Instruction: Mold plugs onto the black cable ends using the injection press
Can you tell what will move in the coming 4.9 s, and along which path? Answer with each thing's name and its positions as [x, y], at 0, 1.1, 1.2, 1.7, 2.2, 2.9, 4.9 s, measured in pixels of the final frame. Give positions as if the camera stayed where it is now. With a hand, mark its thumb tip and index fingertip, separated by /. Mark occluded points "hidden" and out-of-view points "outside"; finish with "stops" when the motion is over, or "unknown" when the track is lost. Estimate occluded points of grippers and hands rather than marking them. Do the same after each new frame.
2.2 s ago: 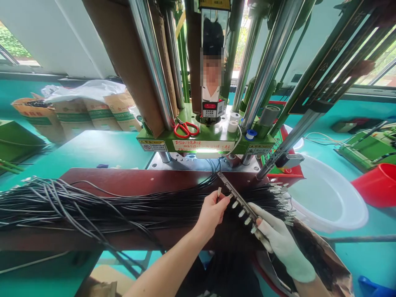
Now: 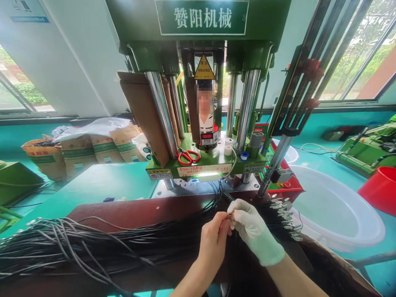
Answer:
metal connector jig bar: hidden [235, 202] [235, 202] [235, 202] [243, 210] [247, 218] [243, 211]
left hand: [228, 218]/[232, 228] [229, 219]/[233, 225] [229, 218]/[232, 224] [222, 210]/[224, 216] [224, 208]/[224, 213] [228, 211]/[227, 216] [210, 193]/[209, 197]
right hand: [232, 214]/[233, 214] [233, 214]/[233, 215] [235, 214]/[235, 215] [244, 210]/[247, 220] [257, 232]/[247, 213] [260, 243]/[250, 219] unknown

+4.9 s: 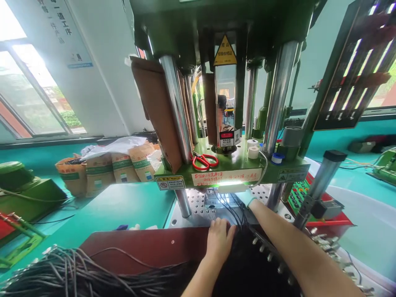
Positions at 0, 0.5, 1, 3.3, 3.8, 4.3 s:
metal connector jig bar: [269, 246] [269, 246] [269, 246] [269, 246] [269, 246] [278, 256]
bunch of black cables: [255, 257] [255, 257] [255, 257] [255, 257] [255, 257] [266, 274]
bunch of black cables: [234, 213] [234, 213] [231, 209] [121, 253] [141, 220] [151, 205]
left hand: [232, 226]/[230, 229] [232, 227]/[230, 230] [233, 210]/[231, 211] [135, 226]/[128, 234] unknown

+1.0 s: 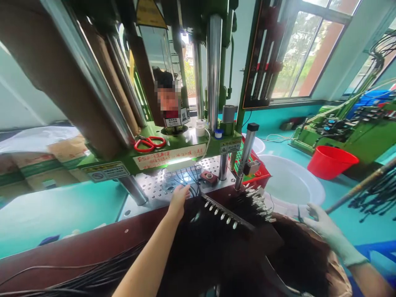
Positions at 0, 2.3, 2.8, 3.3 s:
bunch of black cables: [188, 185] [15, 257] [63, 218] [84, 200]
left hand: [189, 185]/[188, 187] [47, 225]/[30, 235] unknown

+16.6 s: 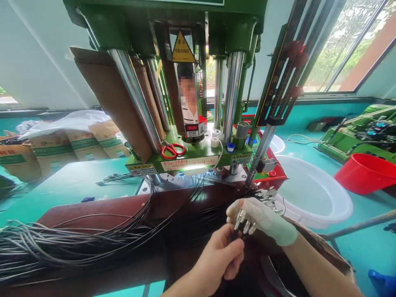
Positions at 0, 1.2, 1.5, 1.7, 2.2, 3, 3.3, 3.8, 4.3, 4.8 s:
metal connector jig bar: hidden hidden hidden hidden hidden [220, 191] [228, 204] [235, 207] [237, 206] [229, 205]
bunch of black cables: [238, 231] [85, 193] [244, 224] [239, 224] [233, 233] [205, 227] [221, 228] [232, 231] [221, 221] [226, 225]
left hand: [245, 239]/[242, 236] [100, 197]/[105, 199] [251, 226]/[253, 229] [247, 228]/[249, 231] [243, 225]/[245, 237] [210, 219]/[212, 229] [231, 228]/[227, 232] [242, 233]/[241, 238] [230, 216]/[227, 222] [239, 227]/[231, 233]

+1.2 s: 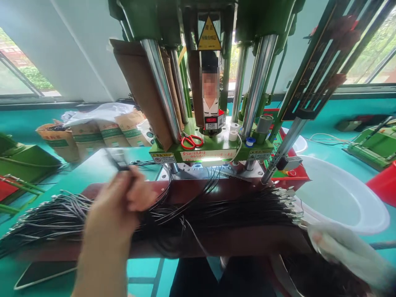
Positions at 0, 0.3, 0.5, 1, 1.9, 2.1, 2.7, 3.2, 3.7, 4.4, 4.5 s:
metal connector jig bar: hidden hidden hidden hidden [236, 185] [244, 199] [251, 201] [254, 201] [245, 199] stops
bunch of black cables: [124, 172] [264, 219] [257, 219] [250, 226] [220, 217] [236, 220] [248, 225] [237, 214] [241, 218] [237, 216] [236, 216]
left hand: [135, 177]/[140, 179] [273, 221]/[274, 225] [266, 223]/[267, 227] [262, 220]/[262, 232] [226, 210]/[227, 220] [247, 221]/[242, 225] [258, 228]/[257, 232] [246, 210]/[242, 215] [256, 221]/[246, 226] [249, 216]/[243, 221] [249, 216]/[243, 221]

